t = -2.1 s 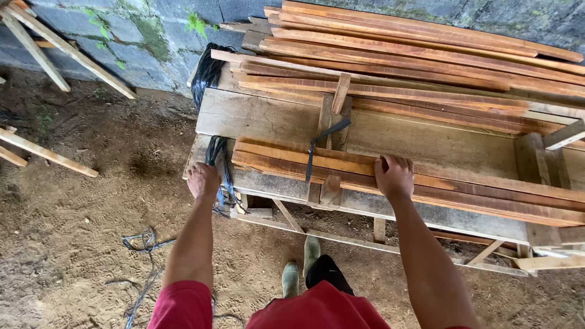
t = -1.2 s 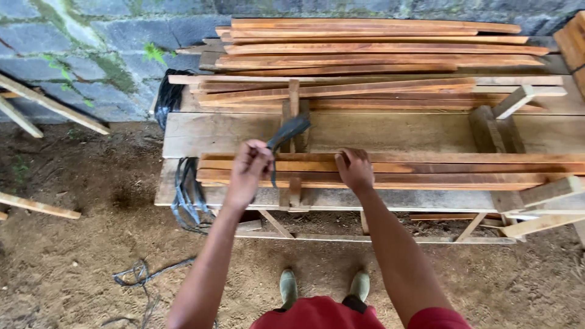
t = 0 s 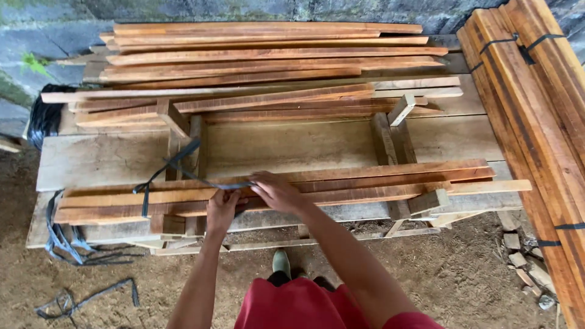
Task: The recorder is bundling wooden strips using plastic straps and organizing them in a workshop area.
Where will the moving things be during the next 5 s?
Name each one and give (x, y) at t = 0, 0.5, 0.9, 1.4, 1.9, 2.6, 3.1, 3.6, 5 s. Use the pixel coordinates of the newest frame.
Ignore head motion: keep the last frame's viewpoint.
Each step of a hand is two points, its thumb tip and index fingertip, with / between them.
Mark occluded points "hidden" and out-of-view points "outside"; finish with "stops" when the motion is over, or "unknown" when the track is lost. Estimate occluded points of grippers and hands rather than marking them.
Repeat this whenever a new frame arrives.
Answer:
black plastic strap: (224, 186) (374, 147) (385, 149) (387, 152) (382, 174) (377, 183) (366, 188) (384, 208) (417, 165)
left hand: (243, 191)/(241, 191) (300, 180)/(300, 178) (367, 197)/(353, 168) (356, 207)/(350, 170) (362, 203)/(376, 180) (360, 201)/(350, 203) (352, 218)/(357, 203) (374, 232)/(377, 220) (413, 171)/(416, 165)
right hand: (254, 186)/(251, 182) (385, 161)/(391, 162) (395, 163)/(399, 171) (394, 160)/(397, 173) (384, 162)/(383, 166) (377, 161)/(379, 170) (377, 163)/(376, 165) (394, 179)/(391, 165) (417, 150)/(422, 164)

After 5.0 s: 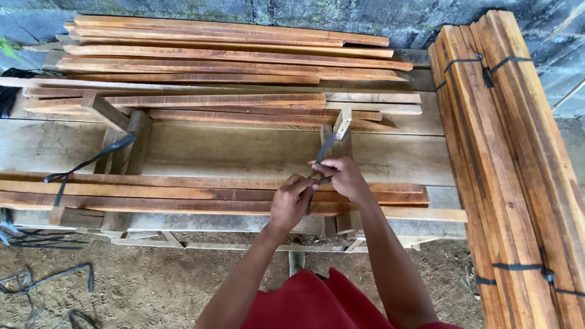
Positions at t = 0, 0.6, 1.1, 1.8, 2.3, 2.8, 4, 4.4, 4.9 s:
black plastic strap: (315, 178) (314, 160) (310, 159) (309, 173) (307, 168) (309, 170) (304, 184) stops
left hand: (312, 184)/(317, 178) (313, 162)/(315, 161) (310, 155)/(308, 159) (308, 163)/(310, 174) (302, 150)/(306, 155) (275, 157)/(278, 162) (300, 178)/(305, 187) stops
right hand: (313, 163)/(319, 178) (318, 145)/(311, 141) (314, 157)/(312, 156) (326, 163)/(317, 161) (322, 156)/(312, 157) (336, 160)/(331, 157) (293, 146)/(296, 156) (288, 157)/(297, 164) (285, 159)/(294, 168)

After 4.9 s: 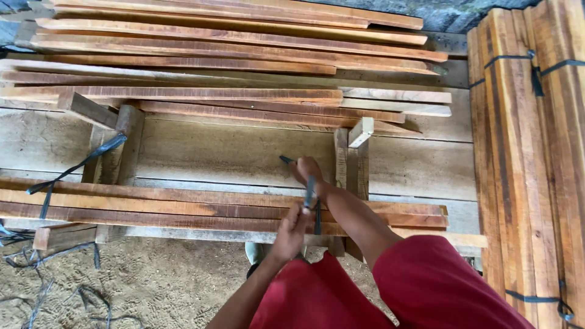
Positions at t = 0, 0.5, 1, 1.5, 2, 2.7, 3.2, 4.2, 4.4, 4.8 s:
left hand: (310, 210)/(312, 219) (313, 225)/(312, 212) (303, 190)/(310, 201) (302, 194)/(312, 201) (305, 196)/(310, 207) (308, 191)/(315, 197) (309, 183)/(312, 192) (307, 193)/(307, 194) (308, 190)/(307, 193) (318, 196)/(316, 194)
right hand: (291, 166)/(300, 174) (309, 174)/(308, 179) (327, 153)/(327, 159) (290, 165)/(301, 175) (292, 162)/(300, 171) (292, 164)/(301, 166) (329, 152)/(327, 170) (320, 210)/(322, 218) (325, 211)/(323, 221) (331, 202)/(333, 224)

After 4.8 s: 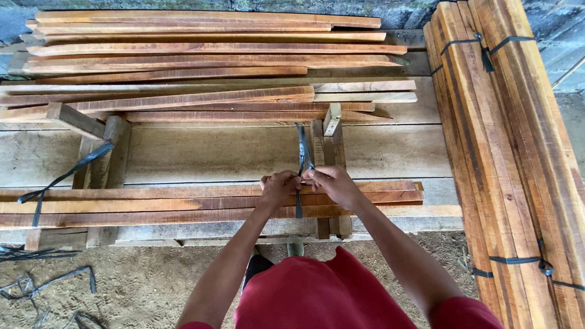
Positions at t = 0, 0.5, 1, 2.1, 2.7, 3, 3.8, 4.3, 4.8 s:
black plastic strap: (299, 190) (298, 186) (299, 189) (296, 187) (298, 188) (297, 187) (295, 178) stops
left hand: (301, 179)/(299, 179) (303, 181)/(298, 180) (300, 180)/(297, 180) (297, 181)/(283, 180) (295, 185)/(295, 180) (300, 185)/(293, 181) (293, 186)/(292, 195) stops
right hand: (308, 170)/(312, 191) (287, 148)/(287, 164) (303, 186)/(298, 171) (298, 184)/(301, 183) (304, 180)/(312, 173) (302, 179)/(312, 171) (289, 155)/(297, 158) (284, 161)/(291, 162) (285, 160)/(293, 164)

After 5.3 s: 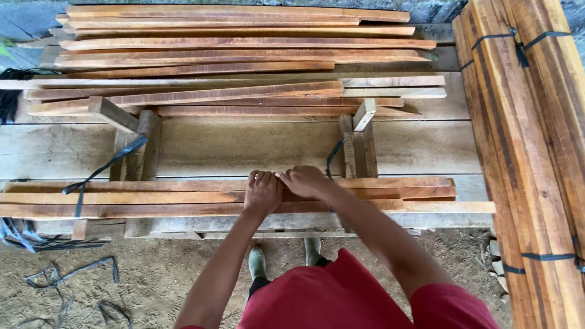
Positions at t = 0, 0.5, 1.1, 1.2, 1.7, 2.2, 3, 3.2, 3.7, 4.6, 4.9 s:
bundle of wooden strips: (233, 197) (222, 201) (220, 205) (214, 207) (216, 205) (213, 203) (214, 187) (214, 180) (217, 169) (221, 163) (216, 144)
black plastic strap: (331, 169) (331, 169) (331, 169) (331, 169) (335, 194) (338, 191) (332, 167) (329, 187) (329, 157) (329, 160) (327, 141)
left hand: (279, 182)/(275, 182) (255, 186)/(247, 182) (165, 195)/(158, 184) (164, 200)/(155, 185) (179, 227)/(165, 183) (174, 227)/(164, 187) (172, 203)/(171, 172) (172, 189)/(172, 172) (185, 170)/(175, 153) (171, 177)/(166, 147) (170, 158)/(166, 128)
right hand: (280, 174)/(295, 187) (263, 188)/(273, 184) (297, 201)/(308, 181) (290, 208)/(306, 181) (287, 221)/(300, 180) (290, 221)/(305, 181) (285, 196)/(296, 166) (283, 183)/(293, 167) (277, 172)/(289, 150) (279, 174)/(278, 146) (279, 157)/(275, 128)

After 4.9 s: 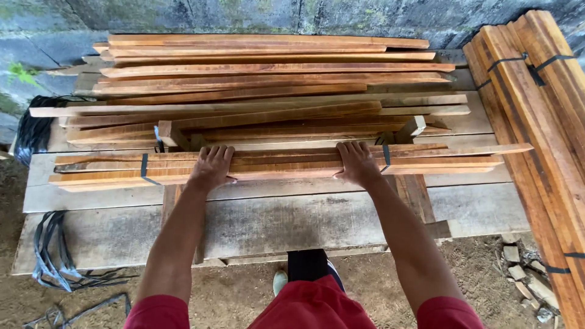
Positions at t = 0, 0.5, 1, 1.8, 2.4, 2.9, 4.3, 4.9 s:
bundle of wooden strips: (279, 164) (280, 158) (282, 159) (275, 160) (278, 159) (277, 161) (306, 155) (296, 157)
black plastic strap: (387, 156) (384, 149) (383, 152) (383, 148) (384, 147) (379, 138) (376, 170) (373, 174)
left hand: (228, 180)/(230, 151) (229, 178)/(230, 148) (270, 178)/(271, 146) (275, 174)/(279, 145) (277, 171)/(279, 143) (298, 175)/(291, 140) (380, 167)/(389, 139) (380, 166)/(384, 145)
right hand: (339, 175)/(338, 146) (337, 169)/(336, 141) (295, 172)/(290, 142) (351, 166)/(348, 138) (353, 165)/(350, 139) (370, 166)/(352, 138) (436, 164)/(433, 141) (433, 165)/(434, 135)

